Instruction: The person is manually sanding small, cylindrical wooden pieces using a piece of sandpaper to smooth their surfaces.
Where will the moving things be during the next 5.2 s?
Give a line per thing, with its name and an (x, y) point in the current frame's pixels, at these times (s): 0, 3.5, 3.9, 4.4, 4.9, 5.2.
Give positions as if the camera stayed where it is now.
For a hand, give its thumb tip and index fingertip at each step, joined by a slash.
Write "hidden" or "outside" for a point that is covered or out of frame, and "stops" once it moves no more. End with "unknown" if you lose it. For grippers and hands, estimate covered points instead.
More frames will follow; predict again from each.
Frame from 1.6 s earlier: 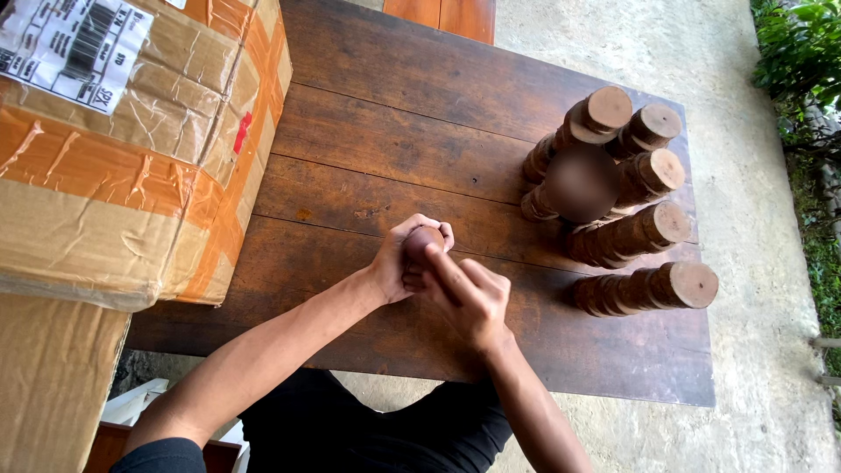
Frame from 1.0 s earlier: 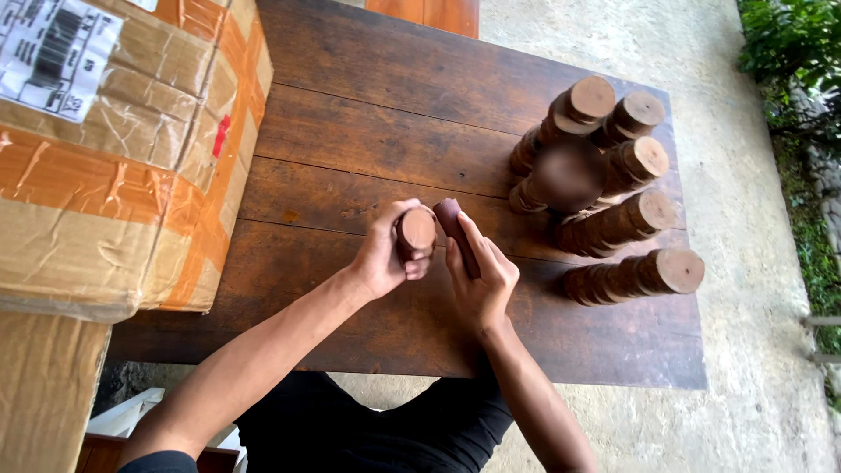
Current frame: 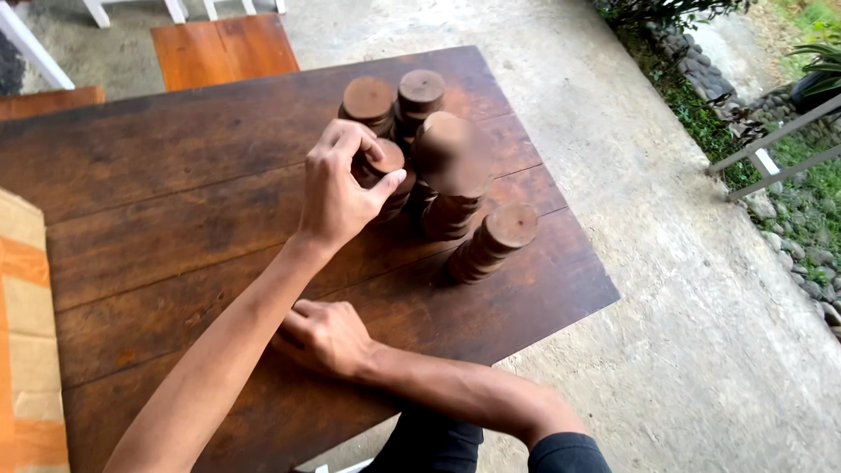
dark reddish sandpaper roll: hidden (232, 340) (219, 368) (237, 359) (276, 309) (278, 297)
wider wooden disc with dark center: hidden hidden hidden outside (207, 328) (226, 295)
left hand: (402, 175)/(375, 164) outside unknown
right hand: (271, 335)/(294, 332) (244, 344)/(229, 325) (221, 374)/(203, 354) (239, 370)/(220, 344) (267, 315)/(259, 288) (275, 301)/(267, 274)

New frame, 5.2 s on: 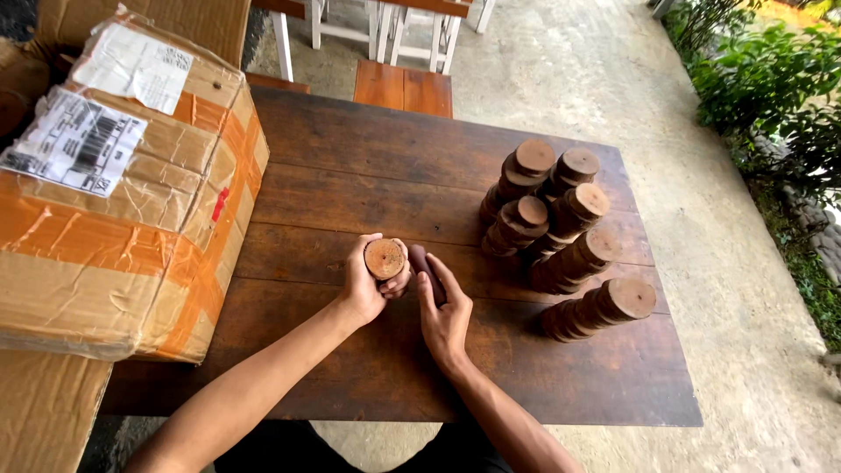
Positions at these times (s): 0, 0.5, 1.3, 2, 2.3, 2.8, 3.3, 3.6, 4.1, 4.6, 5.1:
dark reddish sandpaper roll: (427, 273) (416, 281) (382, 292) (379, 293) (385, 286) (378, 291) (376, 293) (388, 277) (383, 286) (379, 299) (378, 301)
wider wooden disc with dark center: (385, 258) (390, 280) (386, 278) stops
left hand: (377, 232)/(405, 255) (390, 256)/(408, 284) (385, 254)/(404, 282) stops
right hand: (423, 275)/(427, 253) (410, 288)/(414, 262) (382, 308)/(378, 284) (380, 306)/(373, 284) (389, 295)/(380, 272) (378, 303)/(373, 282) (379, 306)/(372, 284) (392, 286)/(385, 261) (386, 297)/(379, 275) (382, 310)/(375, 288) (382, 311)/(375, 291)

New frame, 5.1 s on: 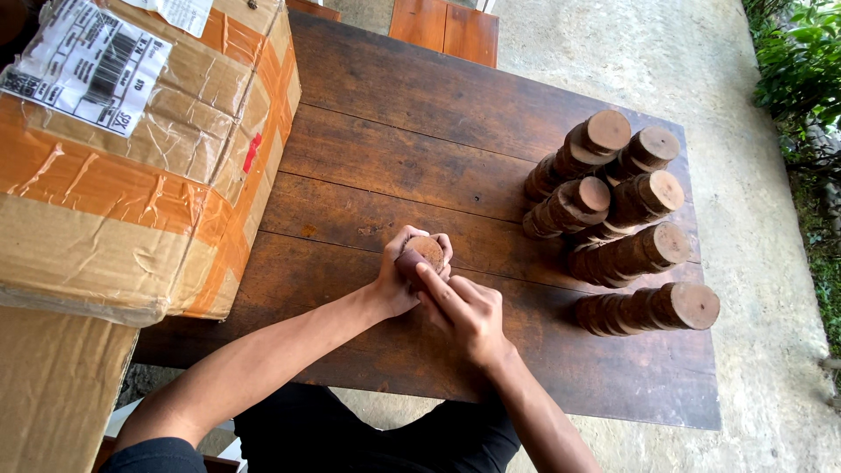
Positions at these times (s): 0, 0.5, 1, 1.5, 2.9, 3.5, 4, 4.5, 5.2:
dark reddish sandpaper roll: (423, 282) (425, 283) (431, 275) (440, 273) (445, 270) (450, 267) (447, 269) (447, 273) (431, 290)
right hand: (426, 294)/(421, 272) (429, 293)/(424, 270) (436, 284)/(432, 260) (442, 285)/(439, 259) (448, 280)/(443, 253) (452, 275)/(449, 250) (448, 282)/(446, 253) (448, 285)/(446, 260) (437, 303)/(433, 278)

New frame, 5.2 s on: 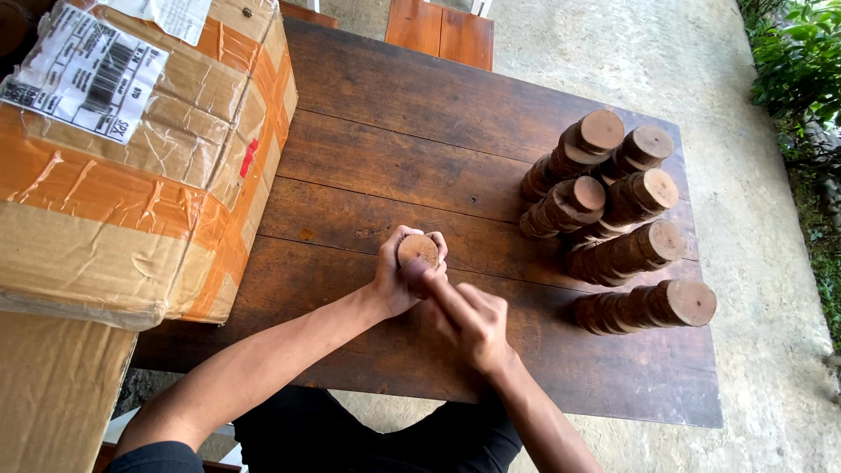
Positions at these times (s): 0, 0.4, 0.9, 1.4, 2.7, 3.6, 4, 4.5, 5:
dark reddish sandpaper roll: (427, 289) (427, 292) (430, 290) (427, 292) (451, 276) (456, 272) (454, 273) (451, 268) (447, 268)
right hand: (434, 302)/(429, 277) (429, 307)/(424, 284) (434, 303)/(429, 280) (430, 305)/(424, 283) (453, 287)/(451, 263) (455, 283)/(453, 255) stops

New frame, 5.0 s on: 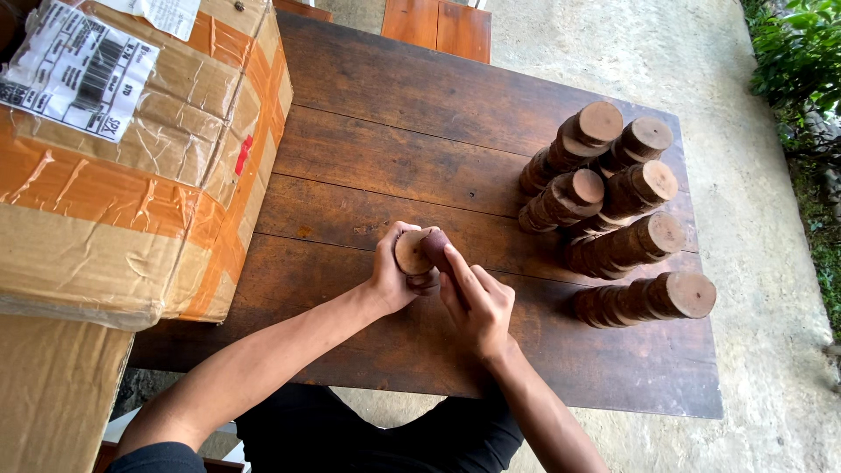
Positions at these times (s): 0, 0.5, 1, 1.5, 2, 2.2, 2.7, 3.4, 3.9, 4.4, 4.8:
dark reddish sandpaper roll: (444, 263) (442, 265) (438, 263) (436, 260) (426, 267) (419, 274) (431, 262) (419, 271) (415, 271) stops
left hand: (415, 225)/(423, 254) (415, 225)/(426, 259) (419, 228)/(421, 258) (418, 227)/(421, 256) (419, 228)/(436, 255) (419, 229)/(438, 253) (421, 223)/(432, 253) (420, 226)/(437, 253) stops
right hand: (447, 275)/(445, 249) (443, 274)/(443, 249) (439, 274)/(438, 247) (436, 272)/(436, 246) (428, 279)/(427, 252) (422, 286)/(417, 261) (434, 274)/(433, 247) (422, 284)/(421, 258) (419, 285)/(418, 257) (412, 290)/(408, 265) (418, 286)/(413, 260)

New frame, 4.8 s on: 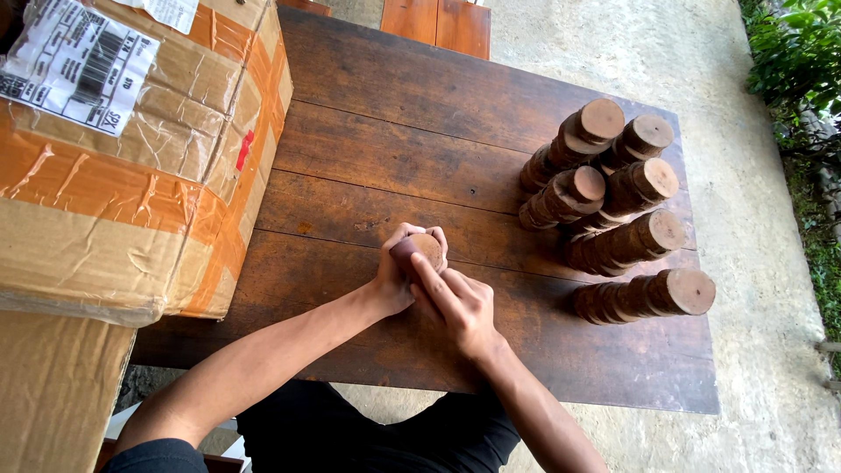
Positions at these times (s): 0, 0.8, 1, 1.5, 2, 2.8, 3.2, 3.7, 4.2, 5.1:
dark reddish sandpaper roll: (414, 271) (433, 254) (411, 273) (427, 266) (440, 260) (420, 281) (419, 280) (424, 277) (449, 265) (438, 285)
wider wooden disc with dark center: (422, 251) (420, 252) (422, 252) (420, 249) (418, 249) (420, 250) (419, 249) (419, 247) (415, 210) (646, 172)
left hand: (425, 224)/(441, 255) (426, 223)/(432, 254) (431, 222)/(444, 256) (420, 226)/(436, 249) (425, 225)/(428, 252) (425, 223)/(435, 251) (425, 222)/(435, 251) (423, 220)/(435, 245) (405, 185)/(431, 196) (650, 195)/(633, 173)
right hand: (422, 282)/(417, 256) (434, 271)/(434, 243) (416, 288)/(413, 265) (430, 281)/(427, 256) (442, 271)/(441, 243) (422, 294)/(419, 272) (421, 294)/(418, 272) (427, 290)/(424, 268) (445, 279)/(449, 247) (434, 282)/(443, 281)

